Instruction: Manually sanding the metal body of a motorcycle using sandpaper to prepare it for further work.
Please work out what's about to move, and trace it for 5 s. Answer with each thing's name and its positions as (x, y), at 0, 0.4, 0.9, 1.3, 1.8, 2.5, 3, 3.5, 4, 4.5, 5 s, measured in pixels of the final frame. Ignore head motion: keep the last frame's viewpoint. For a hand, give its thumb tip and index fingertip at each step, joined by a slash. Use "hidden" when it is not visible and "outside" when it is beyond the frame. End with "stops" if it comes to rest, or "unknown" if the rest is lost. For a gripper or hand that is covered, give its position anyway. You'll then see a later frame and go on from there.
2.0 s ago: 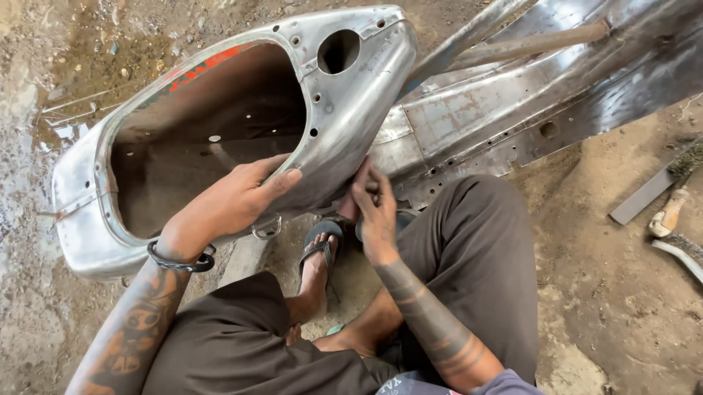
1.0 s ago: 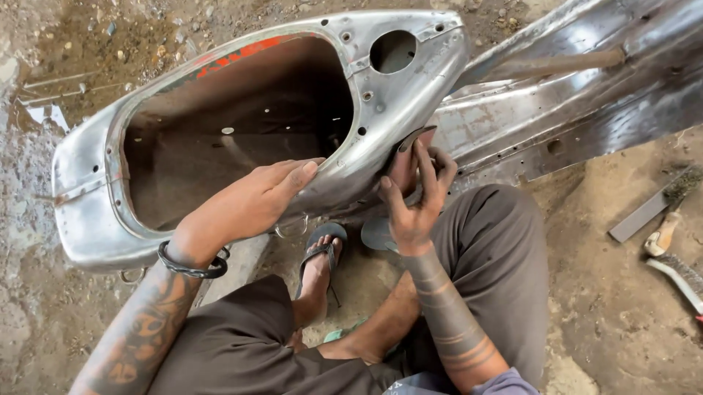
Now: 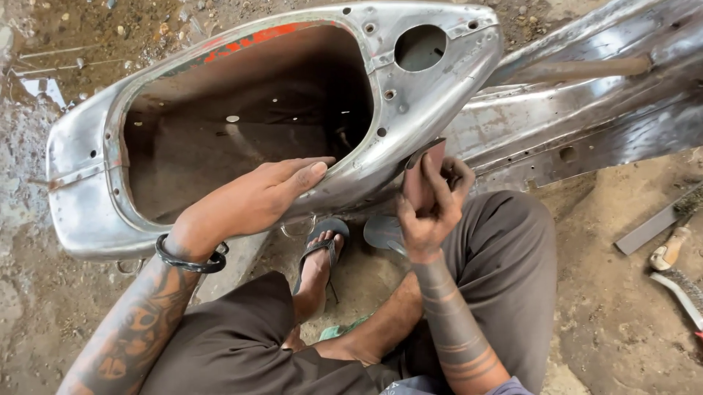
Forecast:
folded reddish-brown sandpaper: (423, 177) (411, 183) (397, 192) (428, 175) (383, 199) (430, 173) (371, 201) (417, 177) (415, 178) (406, 184) (428, 168)
left hand: (323, 160)/(333, 160) (325, 158)/(334, 161) (328, 158)/(342, 164) (323, 157)/(337, 162) (323, 158)/(339, 163) (322, 157)/(334, 161) (320, 158)/(333, 158) (319, 153)/(329, 157) (317, 153)/(327, 153) (325, 157)/(334, 157) (305, 178)/(323, 169)
right hand: (392, 194)/(400, 176) (389, 211)/(404, 174) (376, 217)/(392, 182) (404, 198)/(418, 165) (375, 219)/(384, 187) (402, 198)/(410, 168) (370, 222)/(382, 183) (394, 203)/(410, 166) (393, 204)/(407, 169) (392, 195)/(406, 166) (437, 162)/(439, 156)

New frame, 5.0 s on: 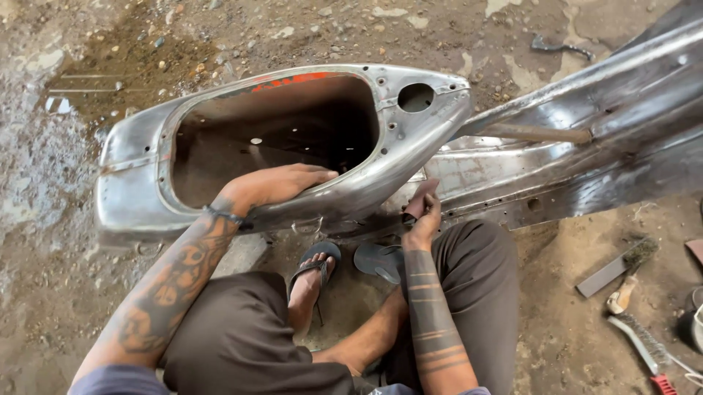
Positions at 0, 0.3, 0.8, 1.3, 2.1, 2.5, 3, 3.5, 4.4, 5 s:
folded reddish-brown sandpaper: (421, 199) (419, 198) (420, 204) (418, 211) (412, 214) (408, 216) (405, 218) (404, 219) (379, 218) (375, 230)
left hand: (327, 176)/(339, 176) (325, 166)/(331, 168) (305, 187)/(291, 184) (291, 212)/(276, 189) (281, 219)/(273, 205) (281, 217)/(271, 205) (279, 221)/(270, 203) (278, 217)/(270, 206) (277, 218)/(270, 205) (187, 203)/(194, 182)
right hand: (429, 193)/(430, 190) (426, 194)/(423, 191) (427, 199)/(427, 195) (423, 202)/(425, 200) (414, 206)/(421, 202) (412, 209)/(419, 203) (410, 212)/(417, 205) (405, 215)/(416, 207) (360, 229)/(378, 209) (366, 233)/(391, 208)

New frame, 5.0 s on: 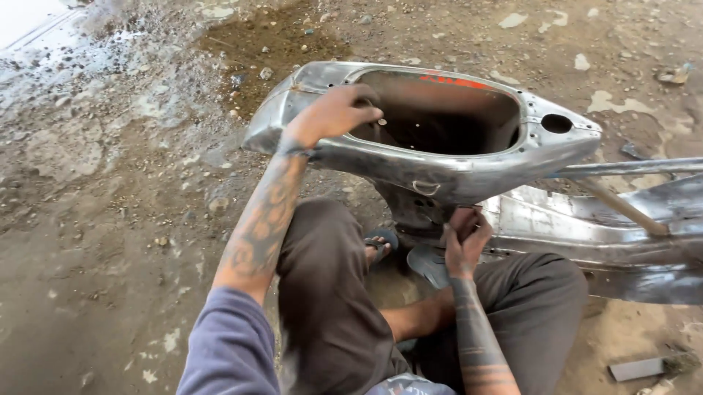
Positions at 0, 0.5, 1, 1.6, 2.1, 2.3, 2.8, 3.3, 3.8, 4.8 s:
folded reddish-brown sandpaper: (461, 222) (477, 225) (493, 229) (471, 199) (556, 175) (532, 170) (548, 154) (608, 103) (552, 133) (532, 108)
left hand: (378, 115)/(378, 107) (282, 364)/(279, 378) (241, 266)/(228, 293) (452, 160)/(435, 148) (478, 172)/(475, 159) (480, 171)/(480, 160) (480, 167)/(480, 155) (479, 168)/(479, 151) (477, 171)/(477, 158) (479, 178)/(470, 164)
right hand: (453, 219)/(483, 209) (436, 217)/(442, 206) (488, 224)/(514, 227) (465, 199)/(487, 186) (539, 178)/(561, 174) (520, 178)/(538, 162) (549, 168)/(554, 132) (555, 143)/(547, 118) (543, 146)/(540, 124) (524, 122)/(535, 106)

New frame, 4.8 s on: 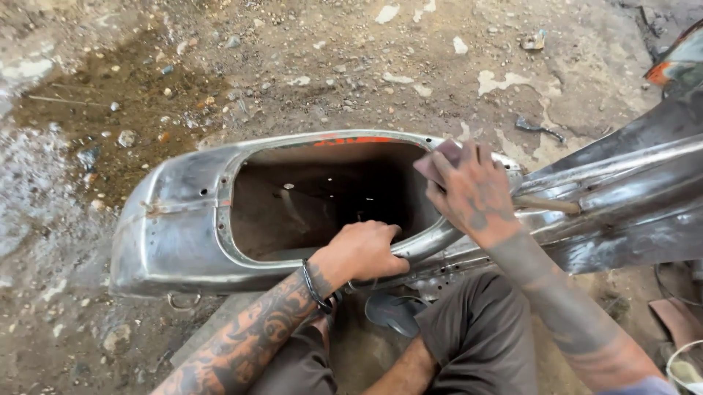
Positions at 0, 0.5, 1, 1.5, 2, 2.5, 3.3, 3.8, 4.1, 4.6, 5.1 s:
folded reddish-brown sandpaper: (439, 163) (465, 180) (442, 161) (445, 166) (453, 175) (463, 174) outside (559, 386) (547, 374) (578, 295) (625, 173)
left hand: (413, 263)/(396, 232) (420, 263)/(391, 240) (417, 265)/(389, 252) (415, 265)/(393, 253) (412, 265)/(394, 250) (421, 259)/(392, 243) (386, 270)/(352, 230) (251, 284)/(246, 227) (217, 288)/(209, 234) (205, 283)/(186, 229) (189, 279)/(185, 231)
right hand: (437, 183)/(442, 160) (457, 198)/(462, 172) (434, 188)/(439, 159) (437, 191)/(440, 163) (444, 194)/(450, 168) (454, 197)/(462, 177) outside/(631, 376) outside/(582, 355) outside/(572, 341) unknown

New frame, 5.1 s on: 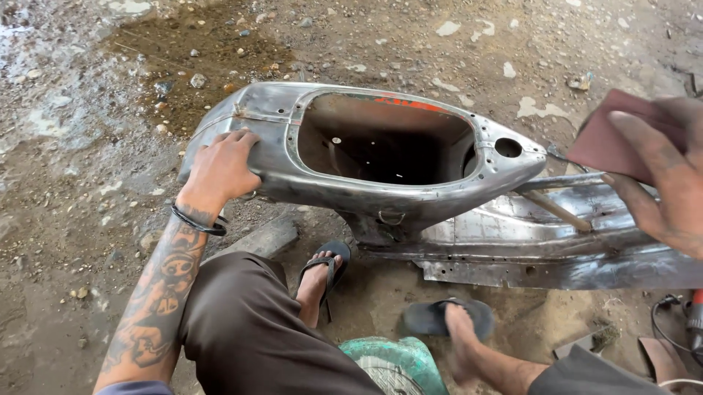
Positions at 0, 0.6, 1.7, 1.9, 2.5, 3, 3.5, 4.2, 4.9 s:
folded reddish-brown sandpaper: (624, 136) (505, 174) (540, 163) (517, 176) (478, 178) (471, 170) (567, 161) (547, 154) (508, 159)
left hand: (252, 175)/(258, 140) (258, 179)/(264, 142) (416, 212)/(402, 203) (419, 212)/(408, 201) (409, 211)/(398, 195) (364, 202)/(366, 199) (411, 216)/(394, 206) (439, 216)/(422, 208) (447, 216)/(429, 210)
right hand: (610, 180)/(619, 114) (505, 183)/(495, 166) (512, 181)/(515, 164) (501, 193)/(514, 169) (471, 191)/(484, 173) (466, 186)/(472, 164) (542, 176)/(555, 155) (539, 183)/(522, 157) (504, 188)/(496, 170)

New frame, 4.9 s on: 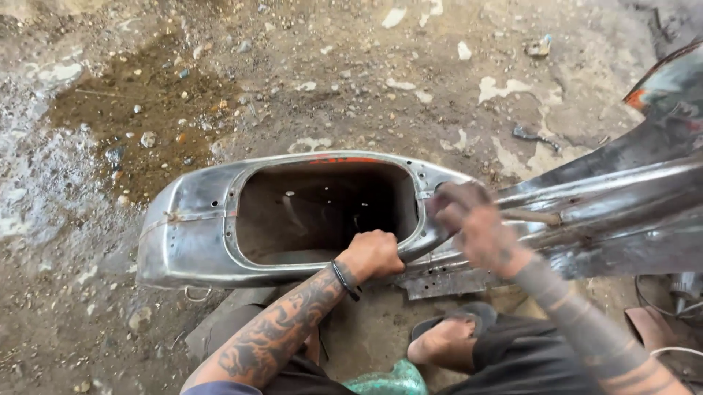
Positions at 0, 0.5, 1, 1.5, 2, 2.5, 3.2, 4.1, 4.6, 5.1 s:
folded reddish-brown sandpaper: (448, 206) (434, 215) (456, 191) (421, 235) (439, 198) (452, 172) (444, 186) (422, 220) (427, 220) (473, 192)
left hand: (404, 263)/(389, 253) (406, 263)/(390, 253) (395, 262)/(381, 252) (404, 266)/(385, 262) (402, 269)/(379, 252) (403, 266)/(380, 258) (400, 275)/(381, 269) (398, 274)/(389, 257) stops
right hand: (450, 235)/(438, 221) (422, 234)/(420, 205) (435, 208)/(431, 186) (418, 250)/(408, 232) (429, 220)/(418, 203) (431, 198)/(427, 174) (421, 215)/(418, 199) (409, 250)/(398, 229) (419, 241)/(411, 226) (442, 212)/(436, 199)

